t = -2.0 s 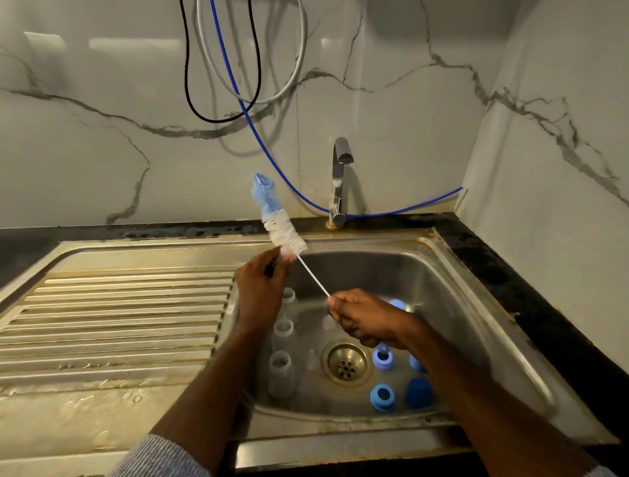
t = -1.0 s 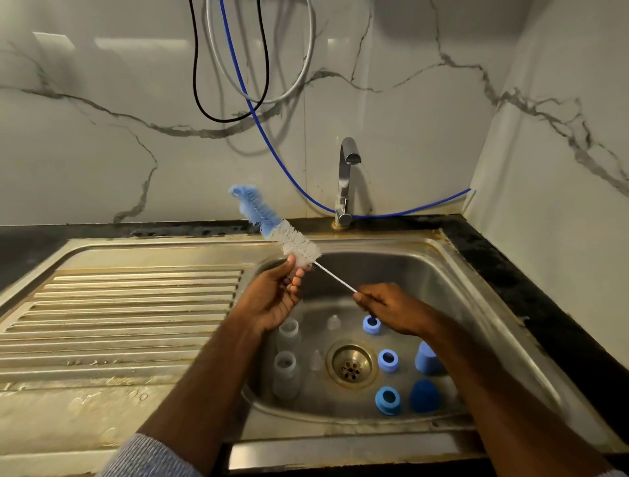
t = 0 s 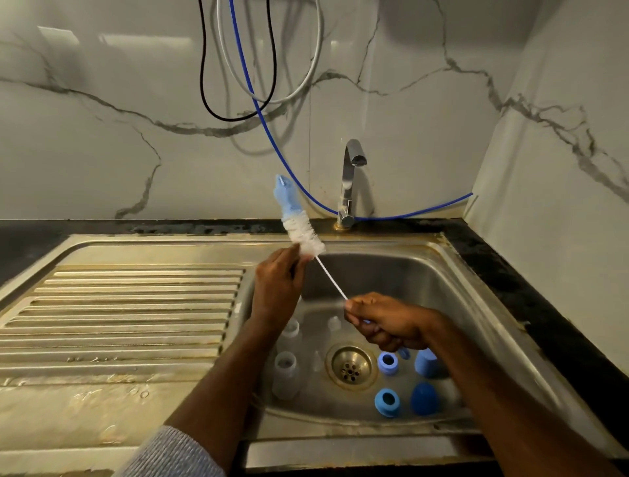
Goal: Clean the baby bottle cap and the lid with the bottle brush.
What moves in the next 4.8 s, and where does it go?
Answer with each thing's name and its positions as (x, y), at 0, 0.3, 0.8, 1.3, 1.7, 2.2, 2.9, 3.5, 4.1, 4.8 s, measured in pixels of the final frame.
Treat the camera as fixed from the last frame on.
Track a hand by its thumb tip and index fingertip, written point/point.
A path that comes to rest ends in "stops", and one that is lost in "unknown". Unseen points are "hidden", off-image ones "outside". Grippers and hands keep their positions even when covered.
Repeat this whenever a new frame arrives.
blue and white bottle brush: (310, 244) (304, 250) (311, 242) (318, 231) (305, 246) (306, 250) (308, 246) (304, 256) (305, 246) (303, 248)
clear bottle nipple: (306, 254) (302, 264) (311, 252) (310, 264) (285, 252) (293, 260) (294, 261) (290, 267) (308, 266) (305, 269)
left hand: (307, 258)/(302, 248) (296, 255)/(313, 266) (312, 260)/(307, 242) (315, 270)/(311, 258) (285, 254)/(289, 247) (292, 261)/(300, 261) (297, 259)/(301, 262) (294, 263)/(297, 269) (310, 268)/(315, 272) (302, 270)/(310, 271)
right hand: (345, 300)/(358, 323) (356, 290)/(363, 307) (346, 292)/(355, 313) (355, 283)/(358, 306) (351, 294)/(358, 318) (353, 295)/(363, 317) (354, 289)/(364, 311) (354, 296)/(366, 316) (348, 289)/(359, 309) (352, 289)/(361, 311)

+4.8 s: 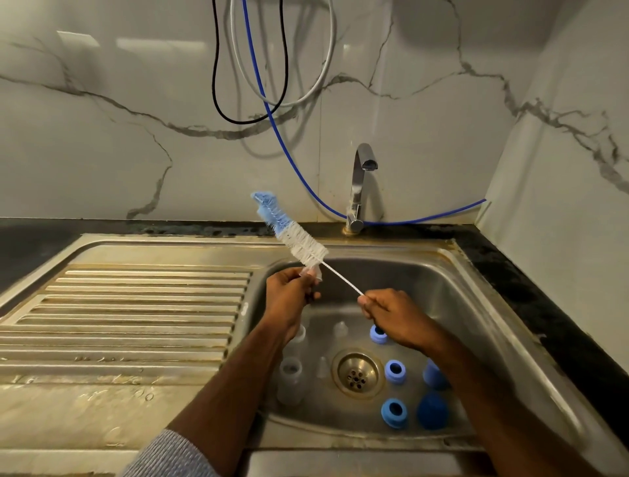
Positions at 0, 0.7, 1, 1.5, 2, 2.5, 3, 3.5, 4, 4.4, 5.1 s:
blue and white bottle brush: (311, 253) (315, 251) (314, 254) (316, 247) (316, 246) (312, 254) (346, 253) (348, 267) (356, 266) (360, 260) (356, 256)
clear bottle nipple: (313, 273) (310, 270) (308, 272) (318, 267) (333, 276) (312, 271) (329, 306) (331, 338) (333, 371) (335, 397) (335, 397)
light blue bottle screw ring: (394, 413) (394, 413) (394, 413) (394, 413) (394, 413) (394, 413) (394, 413) (394, 413) (394, 413) (394, 413) (391, 330)
left hand: (309, 275)/(317, 276) (313, 266)/(318, 268) (305, 267)/(312, 267) (315, 267)/(325, 268) (330, 274)/(334, 274) (309, 268)/(304, 261) (338, 310)/(334, 303) (330, 383)/(342, 377) (332, 395)/(347, 377) (371, 404)/(384, 381) (389, 336)/(383, 318)
right hand: (360, 295)/(369, 318) (358, 299)/(366, 322) (358, 303)/(367, 326) (351, 299)/(359, 323) (354, 296)/(359, 319) (361, 301)/(368, 324) (387, 297)/(395, 319) (391, 304)/(399, 325) (398, 302)/(407, 323) (402, 297)/(410, 316) (396, 294)/(405, 315)

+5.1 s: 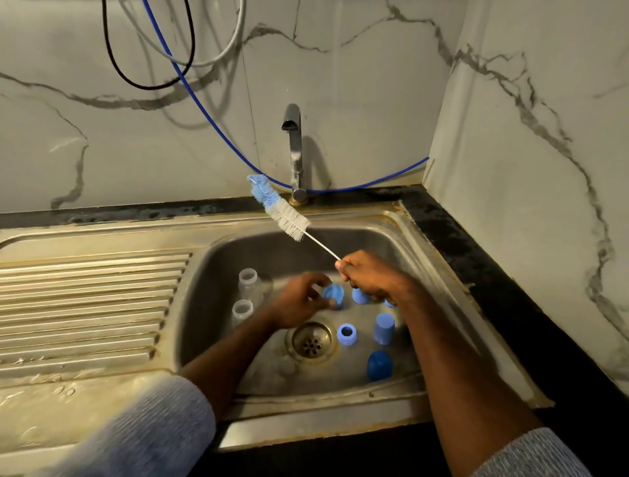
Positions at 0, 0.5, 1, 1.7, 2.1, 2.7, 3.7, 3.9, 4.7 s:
blue and white bottle brush: (294, 225) (265, 224) (265, 217) (270, 218) (274, 222) (269, 215) (275, 220) (266, 218) (268, 228)
light blue bottle screw ring: (333, 295) (257, 235) (263, 230) (257, 229) (254, 230) (264, 229) (259, 230) (260, 230) (247, 231)
left hand: (332, 301)/(328, 284) (254, 237)/(260, 230) (263, 234)/(266, 225) (255, 235)/(257, 225) (255, 235)/(259, 226) (270, 237)/(267, 222) (250, 229)/(266, 229) (257, 230)/(269, 227) (239, 225)/(258, 226)
right hand: (337, 260)/(345, 280) (312, 269)/(321, 287) (309, 263)/(317, 284) (316, 260)/(325, 281) (317, 265)/(327, 285) (309, 258)/(319, 286) (321, 254)/(334, 278) (310, 260)/(325, 285) (317, 260)/(334, 285)

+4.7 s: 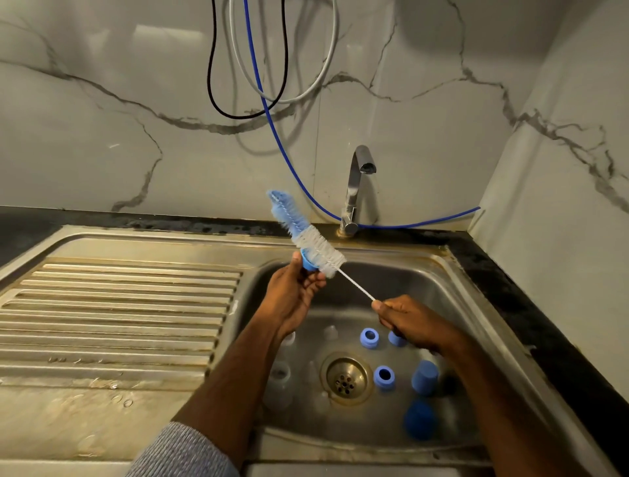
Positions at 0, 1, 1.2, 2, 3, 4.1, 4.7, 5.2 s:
blue and white bottle brush: (327, 260) (326, 249) (328, 245) (338, 236) (317, 247) (328, 244) (329, 256) (328, 241)
light blue bottle screw ring: (309, 261) (327, 264) (330, 262) (313, 259) (316, 266) (322, 260) (314, 262) (326, 266)
left hand: (300, 253)/(317, 256) (314, 259)/(332, 262) (330, 268)/(327, 255) (312, 259)/(312, 254) (309, 254)/(317, 253) (330, 268)/(323, 252) (329, 270)/(316, 250) (324, 266)/(324, 254)
right hand: (372, 298)/(390, 327) (364, 296)/(377, 323) (367, 292)/(377, 319) (373, 286)/(382, 314) (357, 297)/(371, 325) (366, 293)/(381, 320) (375, 298)/(392, 324) (366, 292)/(378, 319)

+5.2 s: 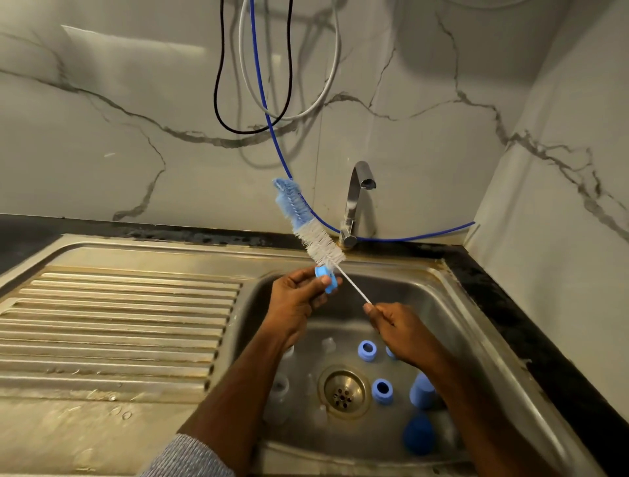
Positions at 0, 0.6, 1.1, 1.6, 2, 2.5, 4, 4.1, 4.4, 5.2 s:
blue and white bottle brush: (328, 254) (332, 262) (327, 258) (334, 258) (327, 262) (326, 263) (354, 268) (355, 268) (356, 269) (364, 282)
light blue bottle screw ring: (326, 278) (313, 270) (319, 273) (316, 269) (311, 268) (317, 272) (345, 326) (354, 343) (382, 396) (375, 424)
left hand: (324, 278)/(324, 267) (311, 269)/(313, 260) (320, 272)/(318, 263) (307, 265)/(316, 260) (307, 265)/(310, 263) (305, 262)/(314, 264) (353, 343)/(345, 318) (358, 359)/(352, 335) (374, 410)/(384, 384) (406, 439)/(423, 410)
right hand: (365, 304)/(376, 331) (372, 307)/(382, 334) (363, 310)/(374, 337) (373, 305)/(387, 331) (367, 306)/(381, 331) (372, 304)/(384, 329) (394, 309)/(411, 332) (395, 309)/(416, 332) (395, 310)/(418, 332) (415, 324)/(417, 337)

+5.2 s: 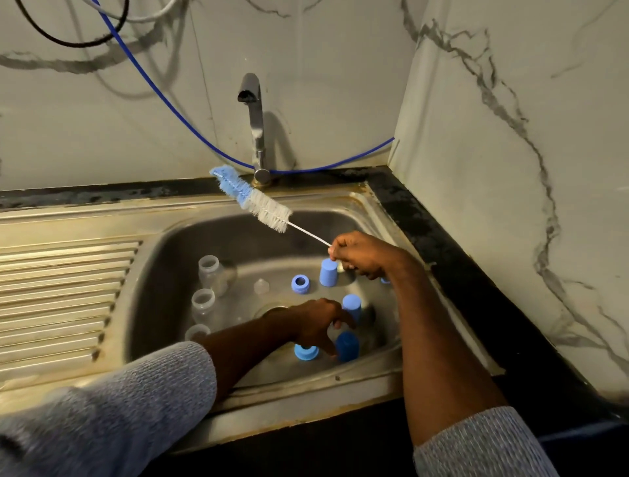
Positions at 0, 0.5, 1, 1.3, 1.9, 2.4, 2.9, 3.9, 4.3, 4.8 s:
blue and white bottle brush: (275, 216) (276, 198) (253, 214) (252, 226) (241, 219) (223, 230) (220, 218) (217, 226) (235, 219) (213, 239)
translucent blue dome lid: (347, 345) (313, 260) (193, 218) (144, 216) (151, 211) (136, 206) (131, 200) (126, 200) (146, 206) (110, 202)
left hand: (334, 354)/(351, 326) (311, 265)/(310, 257) (181, 216)/(195, 214) (139, 215)/(151, 213) (157, 210)/(147, 202) (131, 207)/(137, 198) (137, 207)/(123, 195) (137, 207)/(114, 183) (135, 206)/(137, 195) (122, 207)/(97, 188)
right hand: (332, 250)/(334, 262) (334, 232)/(327, 247) (318, 238)/(316, 253) (316, 245)/(317, 260) (311, 240)/(317, 240) (298, 253)/(300, 250) (289, 260)/(300, 259) (290, 256)/(295, 263) (308, 234)/(315, 252) (288, 256)/(290, 268)

